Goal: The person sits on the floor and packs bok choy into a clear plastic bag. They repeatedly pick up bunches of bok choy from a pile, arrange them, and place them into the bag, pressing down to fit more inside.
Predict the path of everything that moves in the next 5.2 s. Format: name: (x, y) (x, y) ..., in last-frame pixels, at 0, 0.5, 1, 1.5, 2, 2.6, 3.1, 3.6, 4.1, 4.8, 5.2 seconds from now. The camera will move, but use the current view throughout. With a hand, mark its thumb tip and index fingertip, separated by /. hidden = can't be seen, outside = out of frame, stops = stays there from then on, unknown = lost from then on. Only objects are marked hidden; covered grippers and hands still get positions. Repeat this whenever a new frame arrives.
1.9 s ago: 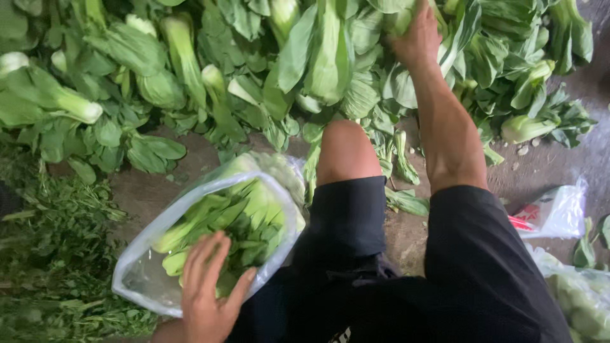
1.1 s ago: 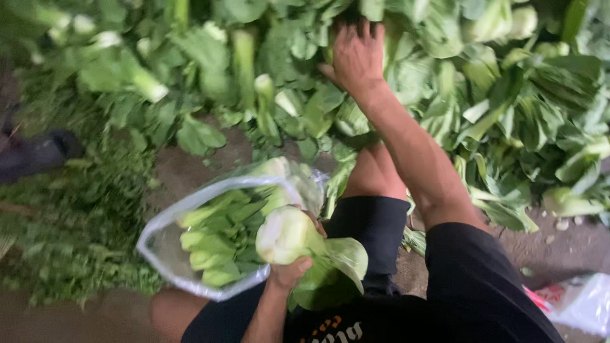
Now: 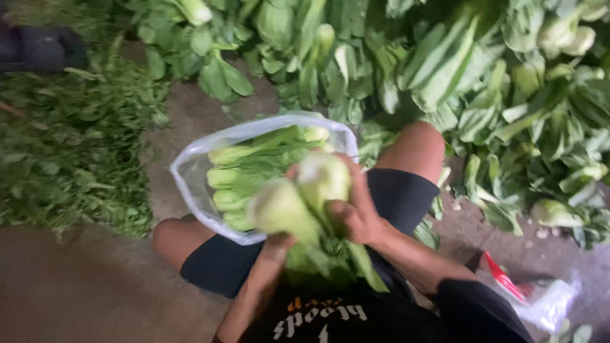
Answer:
clear plastic bag: (253, 171) (253, 171) (253, 171) (253, 171) (253, 171) (253, 171) (253, 171) (275, 169) (282, 175) (284, 163) (286, 144)
bunch of bok choy: (310, 214) (260, 260) (245, 263) (253, 233) (269, 195) (258, 200) (233, 215) (304, 189) (299, 182) (277, 165) (273, 139)
left hand: (298, 222)/(300, 175) (238, 252)/(235, 208) (222, 262)/(219, 220) (222, 225)/(221, 190) (240, 197)/(249, 168) (226, 223)/(235, 194) (226, 248)/(236, 204) (283, 216)/(294, 167) (321, 169)/(306, 123) (340, 145)/(319, 105) (336, 190)/(334, 167)
right hand: (332, 202)/(331, 153) (378, 64)/(404, 30) (379, 70)/(413, 36) (438, 85)/(452, 49) (316, 182)/(322, 127) (275, 225)/(326, 170) (283, 251)/(301, 200) (349, 140)/(353, 146) (339, 129)/(343, 131) (331, 110)/(338, 111) (362, 155)/(367, 147)

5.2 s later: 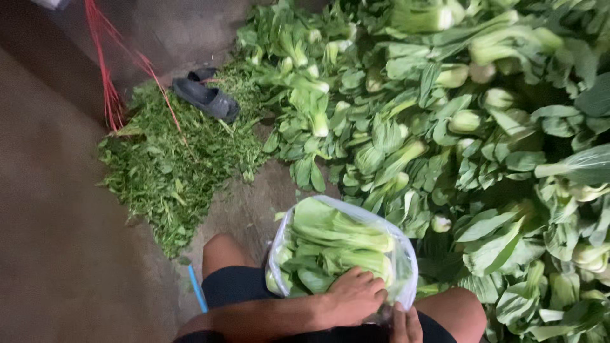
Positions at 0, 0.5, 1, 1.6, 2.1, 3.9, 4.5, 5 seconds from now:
clear plastic bag: (341, 255) (341, 260) (348, 261) (322, 254) (315, 255) stops
bunch of bok choy: hidden hidden hidden hidden hidden (425, 150) (469, 148) (395, 231)
left hand: (373, 317)/(379, 295) (374, 313)/(382, 292) (286, 252)/(276, 240) (269, 249)/(262, 241) (260, 271)/(253, 246) (476, 164)/(430, 158) (510, 183)/(469, 180) (437, 255)/(417, 242)
right hand: (402, 299)/(409, 294) (400, 298)/(395, 303) (438, 279)/(437, 269) (312, 268)/(321, 235) (318, 307)/(323, 261) unknown

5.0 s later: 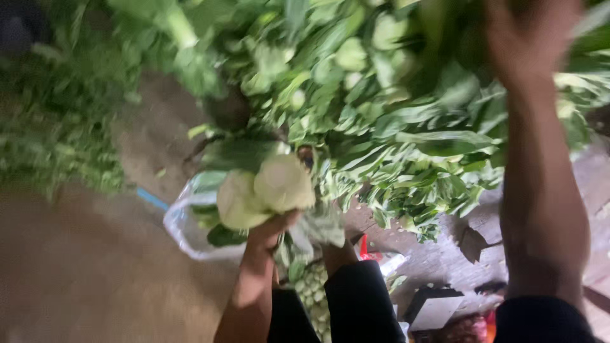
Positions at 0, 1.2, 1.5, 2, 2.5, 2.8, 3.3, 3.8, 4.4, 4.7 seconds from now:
clear plastic bag: (214, 200) (214, 200) (214, 200) (214, 200) (227, 200) (243, 202) (231, 211) (233, 206) (242, 216) (243, 218)
bunch of bok choy: (272, 195) (274, 222) (261, 216) (269, 275) (306, 223) (232, 208) (222, 224) (233, 206) (248, 207) (250, 209)
left hand: (300, 211)/(295, 186) (271, 235)/(270, 216) (258, 223)/(260, 209) (272, 289)/(281, 279) (202, 220)/(169, 201) (196, 188)/(197, 178) (190, 195)/(202, 186) (197, 235)/(184, 219) (204, 254)/(200, 238) (200, 253)/(207, 242)

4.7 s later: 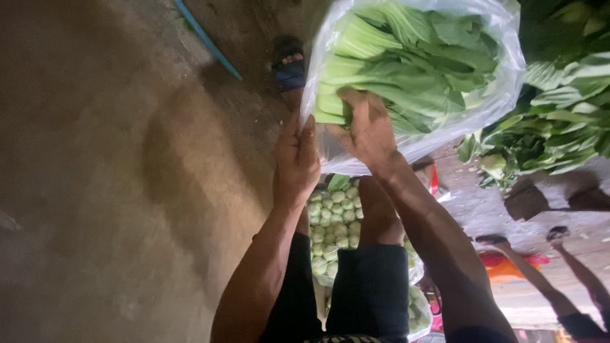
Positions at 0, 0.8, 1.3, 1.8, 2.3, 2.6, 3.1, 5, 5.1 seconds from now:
clear plastic bag: (412, 76) (416, 83) (430, 82) (430, 80) (437, 98) (501, 48) stops
bunch of bok choy: (396, 69) (403, 64) (379, 78) (410, 93) (410, 93) (410, 93) (410, 93) hidden hidden
left hand: (310, 121)/(316, 104) (298, 127)/(306, 140) (367, 7)/outside (338, 124)/(328, 83) (367, 141)/(410, 68) (409, 168)/(433, 124) outside outside outside
right hand: (324, 120)/(344, 93) (322, 105)/(326, 58) (392, 20)/outside (436, 119)/(472, 96) (496, 155)/(516, 141) outside unknown

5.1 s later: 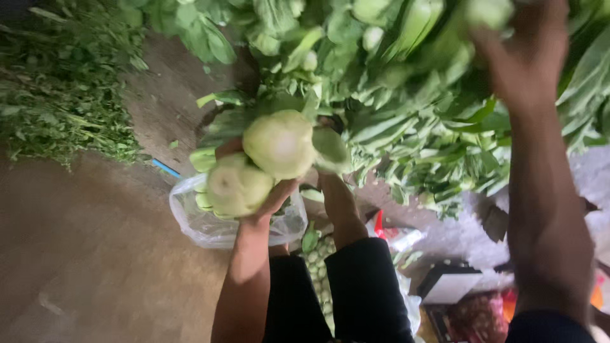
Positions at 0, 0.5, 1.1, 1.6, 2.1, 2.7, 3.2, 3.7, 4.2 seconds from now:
clear plastic bag: (224, 186) (224, 186) (224, 186) (224, 186) (224, 186) (224, 186) (247, 201) (248, 207) (248, 215)
bunch of bok choy: (265, 162) (313, 168) (297, 178) (250, 198) (208, 262) (202, 213) (263, 199) (263, 199) (258, 201)
left hand: (286, 179)/(279, 138) (328, 206)/(318, 164) (318, 203)/(308, 172) (251, 214)/(255, 192) (202, 267)/(220, 255) (206, 252)/(210, 228) (258, 220)/(262, 185) (268, 185)/(267, 173) (263, 176)/(260, 161)
right hand: (481, 49)/(500, 21) (357, 168)/(391, 122) (331, 182)/(335, 154) (458, 49)/(518, 26) (230, 259)/(255, 232) (287, 225)/(302, 218) (301, 213)/(300, 213) unknown

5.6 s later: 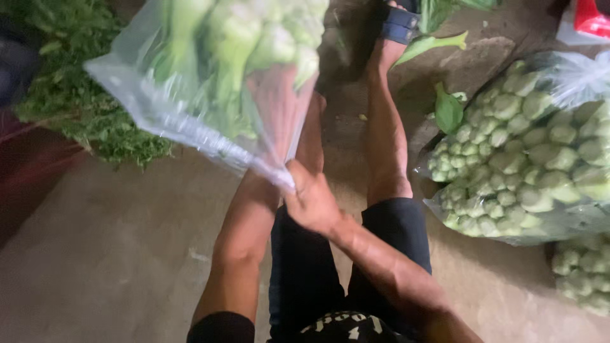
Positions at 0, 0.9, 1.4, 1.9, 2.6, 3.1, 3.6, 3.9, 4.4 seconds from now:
clear plastic bag: (219, 76) (194, 91) (174, 72) stops
bunch of bok choy: (238, 52) (272, 67) (272, 67) hidden hidden hidden hidden hidden hidden
left hand: (311, 77)/(294, 72) (175, 163)/(158, 161) (138, 169)/(121, 159) unknown
right hand: (284, 184)/(283, 177) (255, 123)/(207, 71) outside unknown

